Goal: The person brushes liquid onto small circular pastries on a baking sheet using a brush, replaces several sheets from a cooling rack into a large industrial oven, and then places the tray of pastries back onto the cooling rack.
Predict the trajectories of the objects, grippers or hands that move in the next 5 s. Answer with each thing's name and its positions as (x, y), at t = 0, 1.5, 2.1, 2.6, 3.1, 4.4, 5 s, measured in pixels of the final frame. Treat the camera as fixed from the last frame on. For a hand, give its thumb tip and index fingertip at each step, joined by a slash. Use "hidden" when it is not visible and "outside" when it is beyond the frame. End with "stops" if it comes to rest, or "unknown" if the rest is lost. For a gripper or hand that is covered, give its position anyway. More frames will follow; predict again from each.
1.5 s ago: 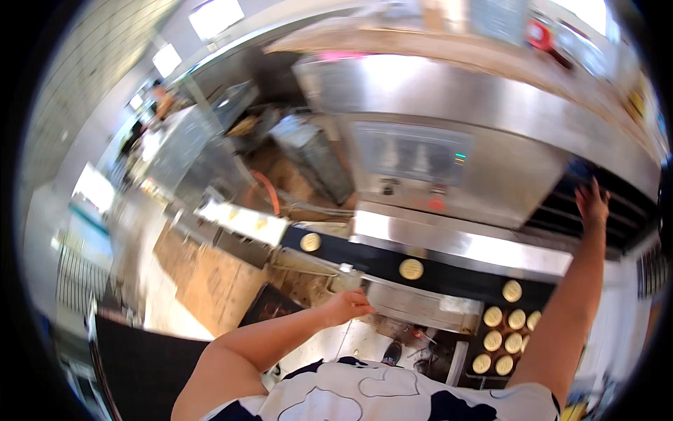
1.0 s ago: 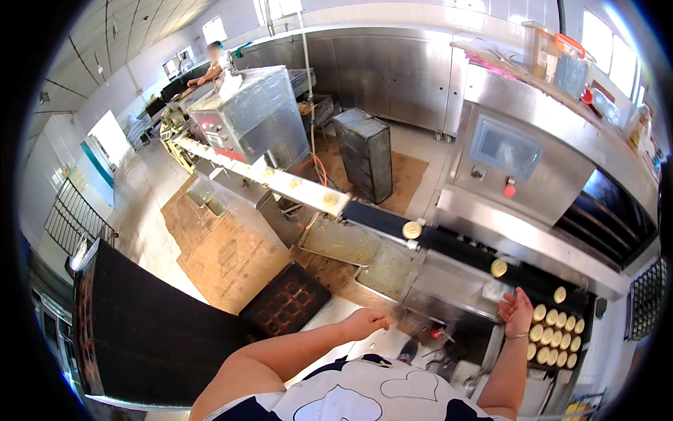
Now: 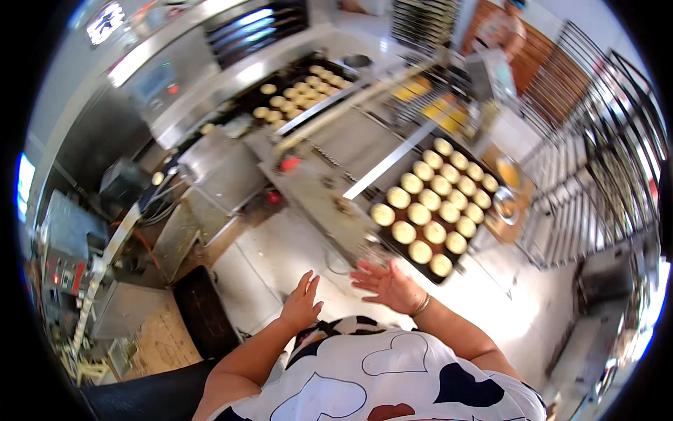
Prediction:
black baking tray of round pastries: (434, 204) (434, 204) (434, 204) (428, 215) (441, 225) (451, 226) (451, 226)
wooden-handled pastry brush: (507, 207) (507, 207) (510, 215) (513, 207) (502, 213) (524, 174) (455, 168)
round embossed pastry: (420, 214) (459, 210) (464, 207) (471, 228) stops
left hand: (323, 302)/(318, 278) (457, 221)/(449, 205) (474, 220)/(465, 207) (467, 249)/(463, 251) (479, 264)/(477, 262) (490, 270)/(493, 274) (476, 330)/(473, 332)
right hand: (395, 259)/(359, 267) (522, 238)/(516, 235) (530, 206)/(531, 202) (527, 196)/(526, 194) (508, 211)/(504, 205) (524, 175)/(520, 167) (457, 173)/(453, 163)

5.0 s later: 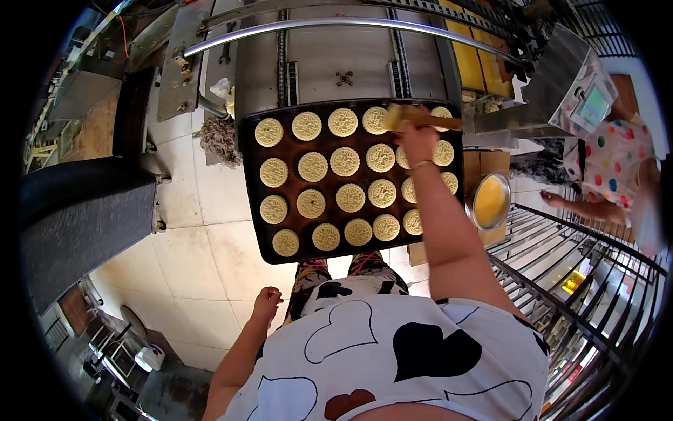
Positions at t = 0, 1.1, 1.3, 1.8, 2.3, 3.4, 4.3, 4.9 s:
wooden-handled pastry brush: (419, 119) (308, 167) (426, 150) (434, 145) (472, 163) (491, 229) (422, 193) (407, 189)
left hand: (279, 294)/(278, 291) (269, 279)/(268, 276) (270, 283)/(269, 280) (286, 280)/(284, 276) (316, 277)/(311, 273) (323, 274)/(318, 266) (278, 295)/(276, 290) (273, 294)/(271, 288)
right hand: (404, 122)/(415, 108) (302, 174)/(308, 163) (407, 153)/(414, 151) (421, 151)/(429, 141) (465, 167)/(472, 155) (480, 229)/(484, 222) (405, 197)/(413, 188) (389, 189)/(395, 190)

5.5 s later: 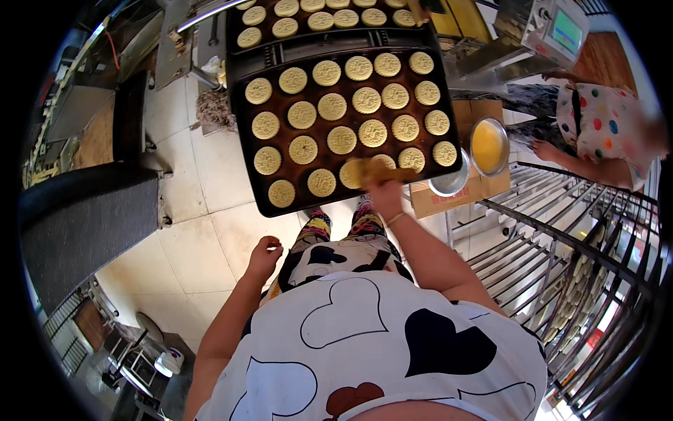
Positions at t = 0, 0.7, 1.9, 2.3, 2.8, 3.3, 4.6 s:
wooden-handled pastry brush: (379, 174) (472, 152) (271, 196) (318, 130) (432, 96) (447, 55) (456, 176)
left hand: (281, 249)/(278, 242) (278, 258)/(274, 252) (277, 273)/(274, 269) (287, 259)/(284, 255) (308, 248)/(303, 242) (333, 242)/(327, 236) (263, 242)/(260, 240)
right hand: (366, 183)/(371, 177) (459, 157)/(464, 151) (279, 198)/(278, 185) (317, 141)/(330, 140) (423, 106)/(422, 103) (440, 63)/(438, 58) (457, 175)/(443, 177)

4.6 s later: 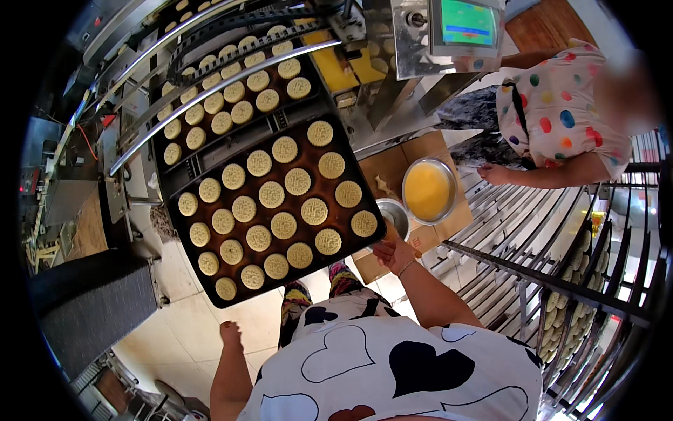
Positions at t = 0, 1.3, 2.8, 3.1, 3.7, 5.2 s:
black baking tray of round pastries: (271, 210) (414, 345) (539, 323) (531, 324) (531, 324) hidden
left hand: (233, 322)/(231, 320) (296, 347)/(301, 327) (445, 303)/(438, 288) (328, 310)/(323, 301) (253, 308)/(249, 299) (277, 305)/(273, 295)
right hand: (397, 231)/(383, 237) (459, 376)/(445, 370) (521, 337)/(529, 327) (503, 319)/(505, 312) (377, 281)/(378, 268) (383, 232)/(381, 228)

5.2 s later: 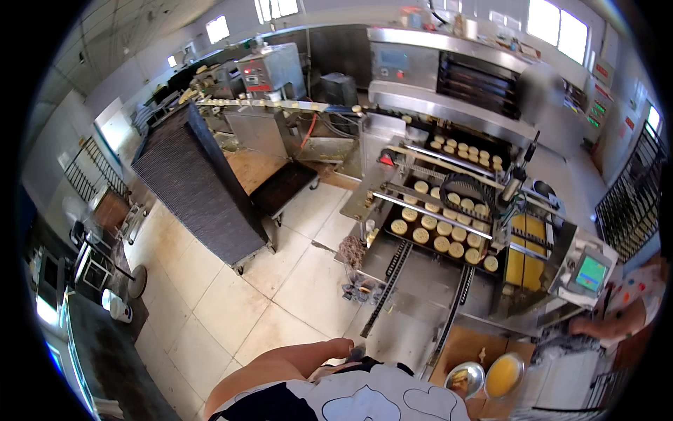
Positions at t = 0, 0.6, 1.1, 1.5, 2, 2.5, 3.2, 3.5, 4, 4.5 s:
black baking tray of round pastries: (447, 223) (447, 223) (447, 223) (447, 223) (424, 294) (422, 317) (414, 322) stops
wooden-handled pastry brush: (461, 383) (460, 387) (463, 385) (480, 373) (516, 389) (514, 388) (491, 334) (445, 278) (429, 271) (472, 292)
left hand: (351, 355)/(354, 348) (377, 351)/(379, 339) (384, 346)/(383, 338) (397, 315)/(394, 310) (379, 326)/(381, 324) (370, 353)/(372, 352) (352, 365)/(349, 369) (325, 362)/(324, 360) (308, 352)/(307, 351) (303, 352)/(303, 351)
right hand: (451, 375)/(451, 372) (462, 408)/(470, 409) (460, 409)/(463, 409) (473, 381)/(476, 378) (502, 391)/(507, 388) (504, 390)/(505, 390) (482, 343)/(491, 338) (434, 289)/(445, 281) (423, 282)/(432, 277) (465, 301)/(474, 299)

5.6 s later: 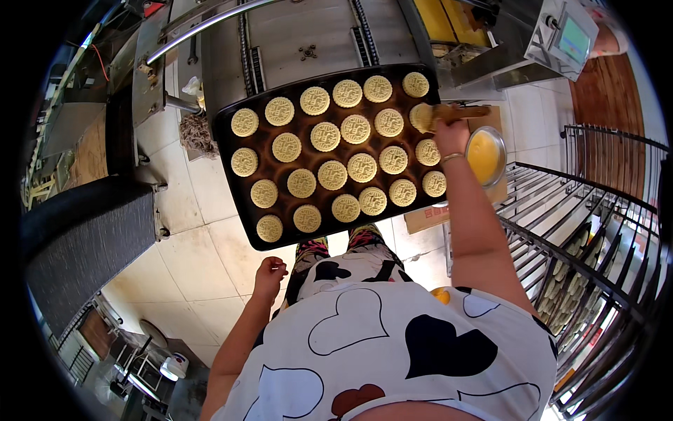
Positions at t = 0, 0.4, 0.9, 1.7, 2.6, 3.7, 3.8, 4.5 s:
wooden-handled pastry brush: (448, 114) (463, 121) (477, 168) (482, 175) (482, 186) (498, 175) (493, 173) (491, 184)
left hand: (284, 266)/(281, 262) (306, 211)/(298, 185) (307, 194)/(302, 169) (336, 175)/(327, 149) (353, 217)/(356, 194) (331, 260)/(328, 246) (326, 263)/(319, 252) (291, 267)/(281, 256)
right hand: (438, 117)/(448, 107) (449, 122)/(461, 110) (471, 169)/(486, 155) (476, 177)/(491, 164) (478, 186)/(491, 175) (491, 175)/(500, 168) (487, 175)/(495, 168) (479, 183)/(488, 170)

